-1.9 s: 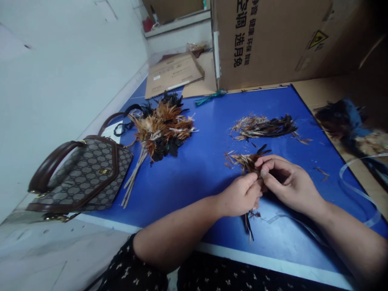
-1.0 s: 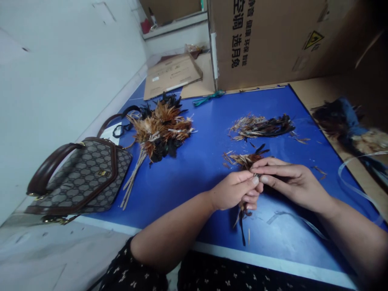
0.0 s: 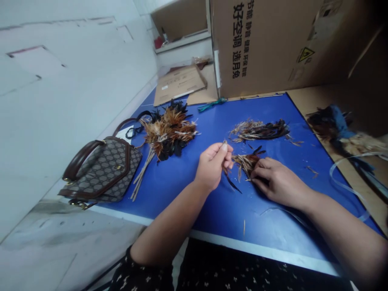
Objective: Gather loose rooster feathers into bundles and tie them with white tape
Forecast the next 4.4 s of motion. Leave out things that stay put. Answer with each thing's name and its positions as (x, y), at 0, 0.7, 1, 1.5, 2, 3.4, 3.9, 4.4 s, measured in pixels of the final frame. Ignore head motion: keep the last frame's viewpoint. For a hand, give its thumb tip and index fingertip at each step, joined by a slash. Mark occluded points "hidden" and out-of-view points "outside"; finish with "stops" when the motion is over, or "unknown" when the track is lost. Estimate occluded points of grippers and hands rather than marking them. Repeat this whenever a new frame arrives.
small bundle of brown and black feathers: (226, 166) (239, 181) (241, 182) (230, 180) (233, 193) (235, 191) stops
left hand: (230, 144)/(231, 151) (241, 170)/(245, 169) (244, 172)/(248, 169) (221, 166)/(228, 166) (228, 166)/(231, 170) (232, 168)/(237, 170) stops
right hand: (253, 179)/(251, 181) (248, 173)/(247, 175) (246, 174)/(246, 179) (247, 174)/(249, 174) (252, 168)/(252, 170) (259, 163)/(258, 157) (243, 174)/(246, 182) (245, 174)/(248, 183)

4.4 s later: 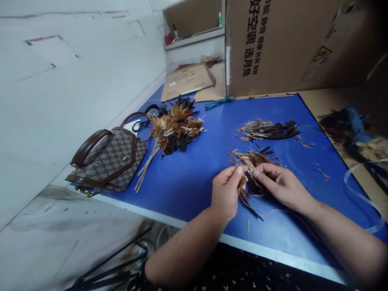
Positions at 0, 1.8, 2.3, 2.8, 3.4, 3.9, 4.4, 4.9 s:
left hand: (243, 168)/(246, 168) (250, 172)/(255, 177) (249, 170)/(251, 173) (251, 170)/(250, 185) (247, 168)/(246, 181) (243, 168)/(245, 174) unknown
right hand: (253, 172)/(256, 183) (256, 167)/(258, 173) (258, 165)/(258, 172) (252, 171)/(254, 177) (250, 173)/(252, 179) (251, 172)/(252, 178) (251, 175)/(254, 186) (252, 179)/(257, 190)

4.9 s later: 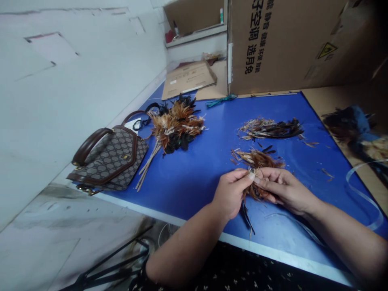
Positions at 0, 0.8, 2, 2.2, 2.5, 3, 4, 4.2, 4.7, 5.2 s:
small bundle of brown and black feathers: (249, 192) (237, 182) (247, 196) (248, 198) (248, 198) (246, 194) (248, 194) (248, 195) (246, 194) (246, 197)
left hand: (259, 175)/(258, 179) (238, 162)/(239, 166) (256, 171)/(256, 182) (259, 176)/(260, 186) (256, 173)/(258, 179) (253, 170)/(252, 178) (253, 169)/(252, 181) (255, 171)/(254, 182) (250, 169)/(251, 177) (254, 175)/(256, 186)
right hand: (255, 178)/(260, 189) (261, 169)/(259, 165) (258, 175)/(251, 168) (258, 173)/(256, 175) (260, 172)/(255, 172) (260, 174)/(254, 170) (258, 174)/(258, 178) (258, 173)/(258, 176) (257, 174)/(255, 169) (257, 173)/(254, 167)

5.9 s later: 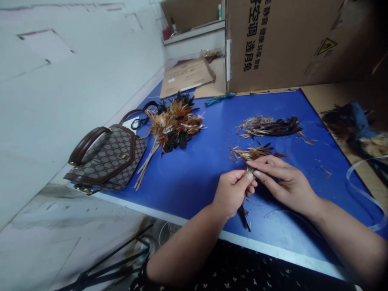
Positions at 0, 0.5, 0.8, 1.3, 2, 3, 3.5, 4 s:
small bundle of brown and black feathers: (245, 196) (245, 202) (247, 204) (236, 188) (226, 186) (260, 208) (260, 222) (257, 214)
left hand: (254, 174)/(256, 183) (258, 180)/(259, 191) (263, 183)/(261, 195) (240, 163)/(241, 169) (223, 166)/(232, 171) (267, 194)/(266, 206) (273, 216)/(271, 226) (265, 192)/(268, 201)
right hand: (258, 174)/(247, 163) (260, 179)/(249, 171) (262, 177)/(259, 181) (264, 159)/(256, 149) (264, 187)/(281, 190) (279, 202)/(278, 207) (284, 212)/(287, 222) (283, 215)/(277, 219)

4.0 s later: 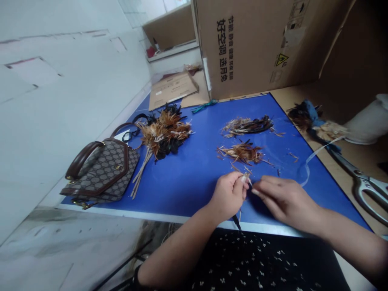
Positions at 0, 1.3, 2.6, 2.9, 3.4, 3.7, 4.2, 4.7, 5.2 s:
small bundle of brown and black feathers: (241, 197) (248, 194) (252, 196) (247, 197) (241, 200) (245, 201) (252, 212) (252, 209) (253, 204)
white translucent tape strip: (307, 168) (300, 173) (303, 174) (308, 176) (299, 178) (304, 176) (298, 168) (298, 170) (301, 172)
right hand: (258, 193)/(256, 198) (253, 190)/(254, 200) (253, 186)/(255, 197) (256, 188)/(256, 180) (252, 194)/(249, 196) (257, 183)/(257, 191) (256, 188)/(254, 185) (255, 188)/(254, 189) (258, 186)/(255, 189)

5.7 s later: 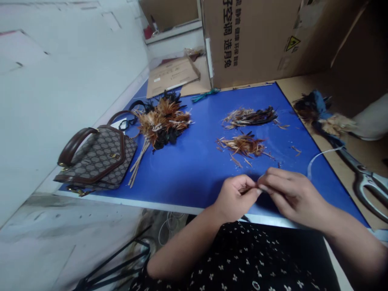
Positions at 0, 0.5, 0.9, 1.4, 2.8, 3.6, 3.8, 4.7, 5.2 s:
small bundle of brown and black feathers: (252, 200) (248, 197) (254, 196) (246, 205) (242, 205) (244, 206) (245, 206) (275, 202) (269, 207)
white translucent tape strip: (310, 164) (307, 169) (305, 170) (309, 174) (313, 176) (306, 167) (313, 163) (308, 163) (313, 160)
left hand: (266, 191)/(257, 192) (257, 178)/(253, 178) (257, 176)/(254, 185) (250, 183)/(249, 185) (245, 183)/(251, 185) (244, 187)/(242, 184) (247, 187)/(245, 186) (279, 183)/(273, 182) (277, 190)/(271, 186)
right hand: (263, 188)/(262, 193) (256, 185)/(255, 191) (258, 188)/(256, 197) (252, 188)/(255, 199) (249, 183)/(247, 190) (253, 189)/(257, 195) (259, 187)/(261, 192) (280, 190)/(276, 186) (281, 189)/(273, 179)

